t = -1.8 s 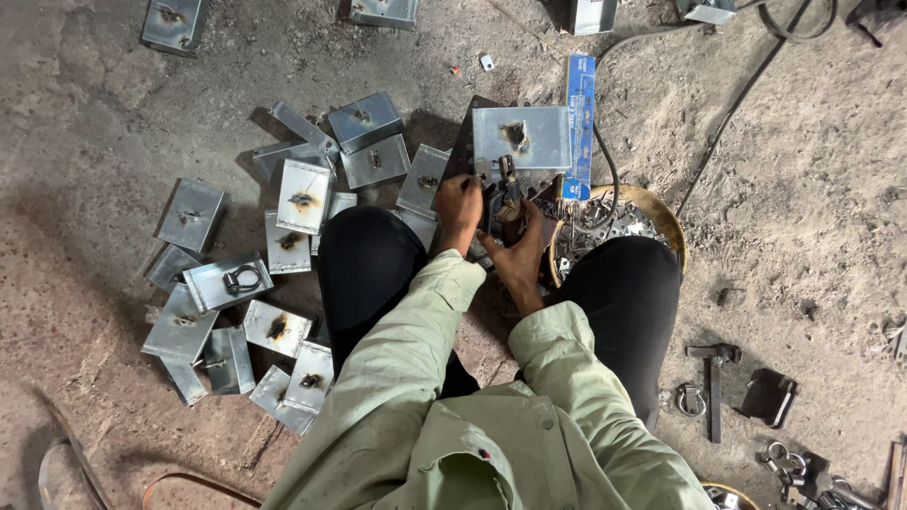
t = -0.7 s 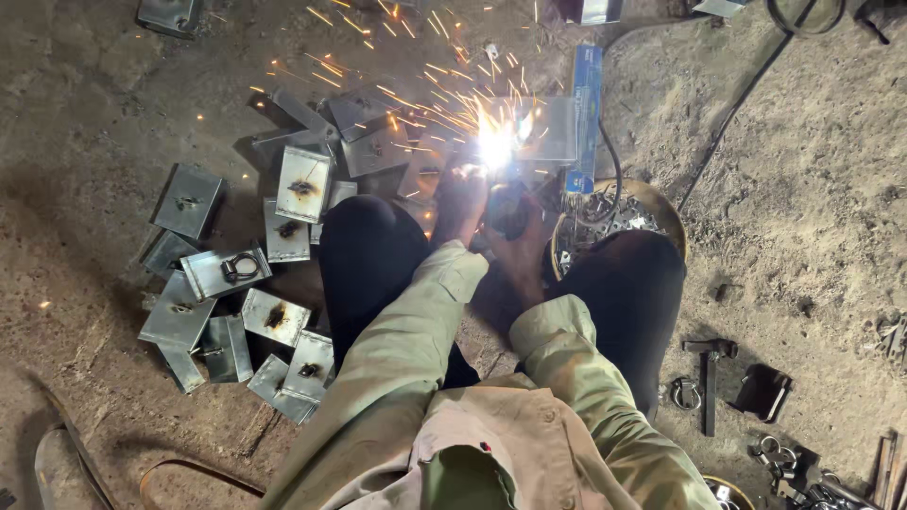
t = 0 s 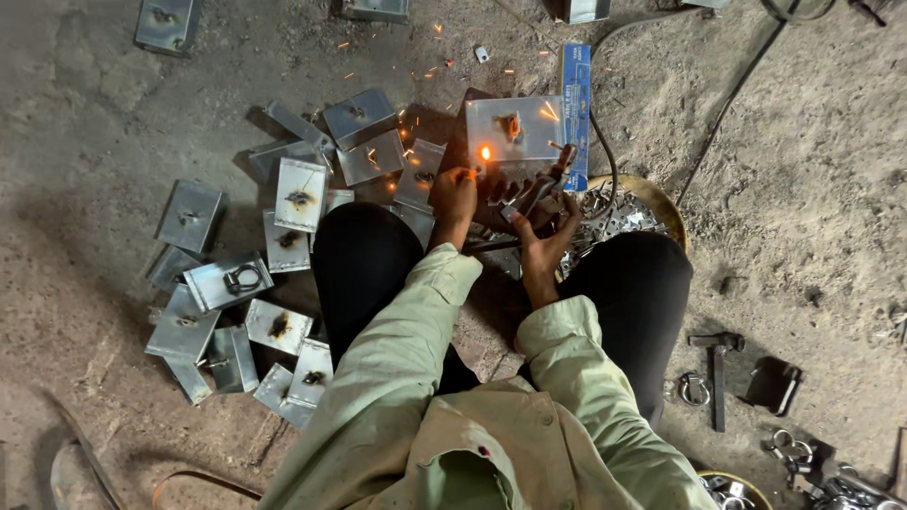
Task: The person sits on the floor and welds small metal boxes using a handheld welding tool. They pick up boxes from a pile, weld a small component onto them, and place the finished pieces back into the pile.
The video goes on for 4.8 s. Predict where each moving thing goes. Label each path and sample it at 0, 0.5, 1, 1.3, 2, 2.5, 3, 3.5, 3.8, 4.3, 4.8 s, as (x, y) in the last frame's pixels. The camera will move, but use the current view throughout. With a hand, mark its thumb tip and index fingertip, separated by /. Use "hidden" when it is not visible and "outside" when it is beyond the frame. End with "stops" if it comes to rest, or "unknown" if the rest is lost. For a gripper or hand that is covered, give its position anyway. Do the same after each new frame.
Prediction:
handheld welding electrode holder: (539, 188) (562, 195) (600, 210) (571, 208) (537, 210) (536, 212) (533, 213) (580, 206) (607, 202) (626, 202) (623, 200)
galvanized metal box with welded loop: (514, 129) (517, 130) (518, 173) (487, 143) (488, 135) (496, 130) (492, 128) (492, 129) (492, 129) (513, 129) (516, 132)
left hand: (471, 170)/(472, 172) (467, 104)/(457, 88) (471, 179)/(475, 183) (467, 168)/(467, 161) (479, 180)/(472, 148) (481, 179)/(473, 155) (481, 177)/(472, 147) (480, 177)/(475, 155) (470, 171)/(471, 157) (518, 166)/(509, 181) (511, 214)/(489, 220)
right hand: (513, 215)/(563, 192) (540, 217)/(576, 204) (576, 221)/(612, 220) (535, 231)/(589, 210) (510, 236)/(554, 204) (512, 230)/(553, 201) (512, 234)/(551, 201) (519, 231)/(558, 200) (578, 217)/(619, 209) (600, 220)/(631, 219) (600, 215)/(629, 213)

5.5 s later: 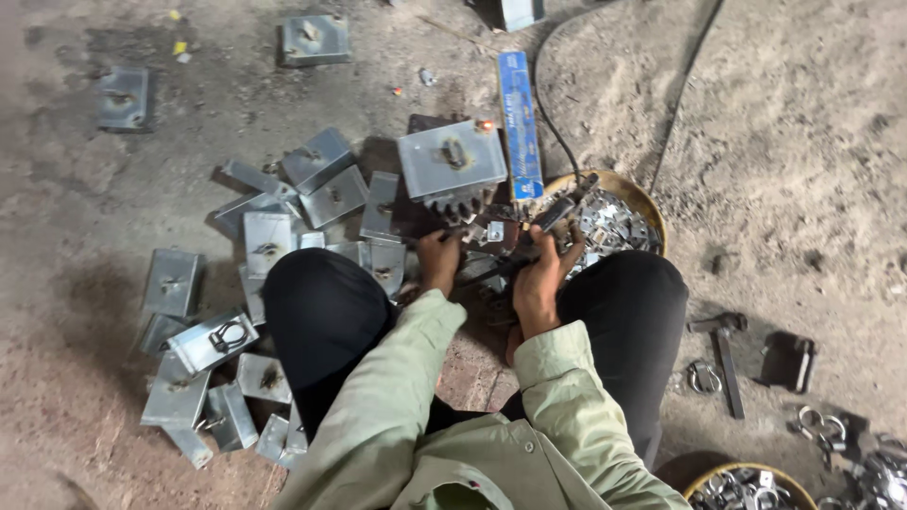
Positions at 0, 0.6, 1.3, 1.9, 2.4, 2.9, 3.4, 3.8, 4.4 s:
handheld welding electrode holder: (558, 211) (479, 221) (456, 224) (454, 227) (454, 229) (453, 229) (457, 230) (502, 237) (620, 234)
left hand: (458, 230)/(454, 233) (424, 215)/(424, 218) (426, 206)/(426, 207) (427, 205)/(429, 208) (423, 214)/(412, 199) (425, 214)/(424, 215) (426, 202)/(429, 208) (422, 190)/(421, 199) (465, 226)/(458, 226)
right hand: (538, 231)/(570, 221) (460, 249)/(499, 220) (437, 260)/(469, 219) (436, 259)/(466, 220) (436, 257)/(461, 222) (436, 250)/(459, 220) (440, 253)/(473, 217) (502, 238)/(500, 224) (599, 261)/(640, 242)

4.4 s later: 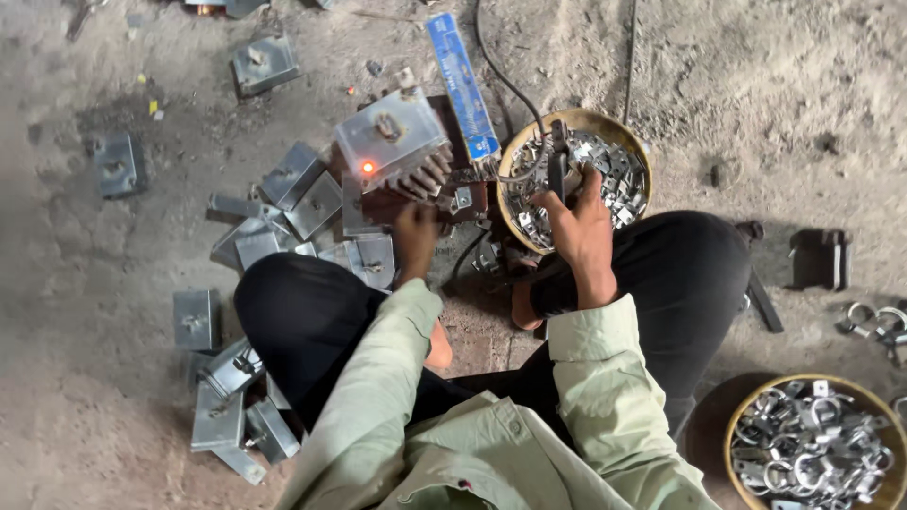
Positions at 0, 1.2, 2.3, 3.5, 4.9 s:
handheld welding electrode holder: (558, 167) (648, 166) (510, 198) (500, 212) (506, 217)
long welding rod: hidden (438, 323) (379, 167) (338, 190) (338, 190)
left hand: (429, 205)/(425, 208) (389, 229)/(400, 217) (401, 174)/(391, 161) (395, 194)/(388, 178) (396, 191)/(389, 176)
right hand: (543, 199)/(583, 169) (642, 190)/(626, 149) (535, 207)/(507, 214) (494, 231)/(488, 227) (496, 244)/(500, 212)

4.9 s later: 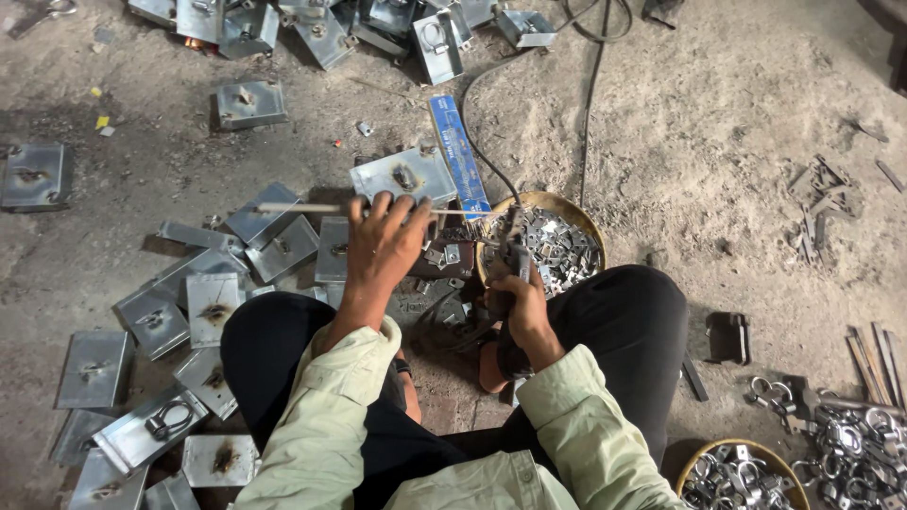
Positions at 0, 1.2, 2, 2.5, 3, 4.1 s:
handheld welding electrode holder: (512, 261) (508, 256) (530, 249) (543, 251) (585, 236) (522, 308)
galvanized metal box with welded loop: (404, 181) (404, 181) (404, 181) (404, 181) (391, 192) (370, 174)
long welding rod: (376, 210) (458, 185) (465, 167) (472, 145) (524, 139) (459, 229)
left hand: (429, 218)/(426, 204) (351, 380)/(353, 351) outside (325, 131)/(308, 122) (348, 194)/(339, 193) (368, 204)/(369, 202)
right hand: (502, 283)/(505, 256) (490, 292)/(523, 239) (496, 276)/(546, 231) (504, 276)/(567, 239) (537, 258)/(603, 226) (499, 335)/(516, 315)

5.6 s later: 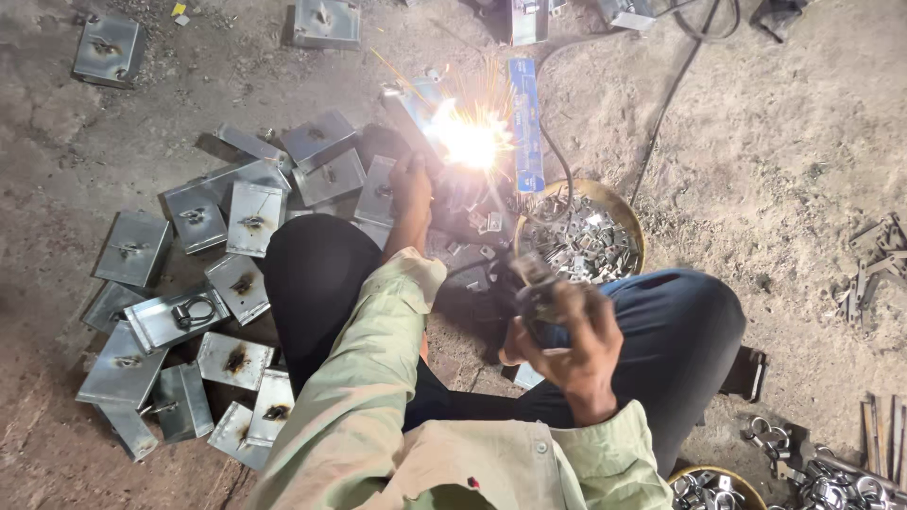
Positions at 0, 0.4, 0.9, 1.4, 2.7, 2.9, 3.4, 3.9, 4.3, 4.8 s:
handheld welding electrode holder: (539, 293) (553, 293) (558, 290) (544, 282) (569, 269) (559, 268) (557, 267) (558, 266) (595, 259) (622, 260)
long welding rod: (497, 201) (514, 197) (515, 197) (501, 188) (526, 183) (516, 182) (512, 181) (513, 183) (550, 160) (592, 153)
right hand: (526, 319)/(567, 283) (528, 300)/(521, 304) (534, 301)/(545, 291) (523, 300)/(545, 281) (532, 292)/(588, 263) (532, 289)/(541, 280) (532, 286)/(525, 288) (528, 289)/(542, 273) (543, 289)/(619, 266) (565, 270)/(651, 260)

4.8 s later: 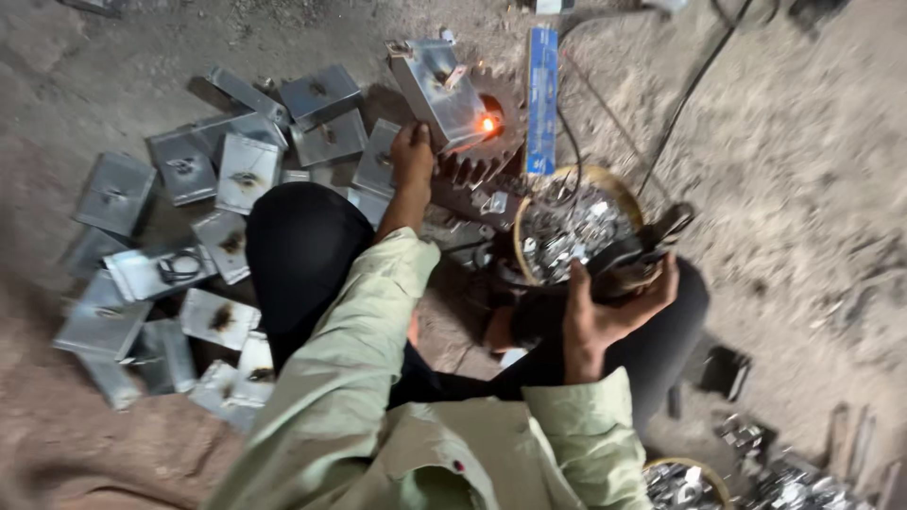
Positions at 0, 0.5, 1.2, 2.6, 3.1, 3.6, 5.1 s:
handheld welding electrode holder: (638, 252) (675, 268) (655, 285) (653, 265) (603, 238) (605, 223) (614, 217)
shiny metal box with scorch mark: (247, 174) (247, 174) (247, 174) (247, 174) (247, 174) (247, 174) (240, 112)
long welding rod: (621, 133) (660, 148) (660, 189) hidden (564, 149) (557, 125) (586, 94)
left hand: (421, 118)/(426, 119) (421, 118)/(423, 116) (424, 126)/(427, 122) (247, 202)/(237, 185) (210, 344)/(178, 343) (220, 316)/(210, 311) (249, 166)/(253, 164)
right hand: (576, 257)/(668, 255) (614, 273)/(701, 274) (608, 290)/(686, 288) (611, 274)/(677, 269) (553, 254)/(621, 236) (560, 240)/(629, 222) (580, 228)/(640, 215)

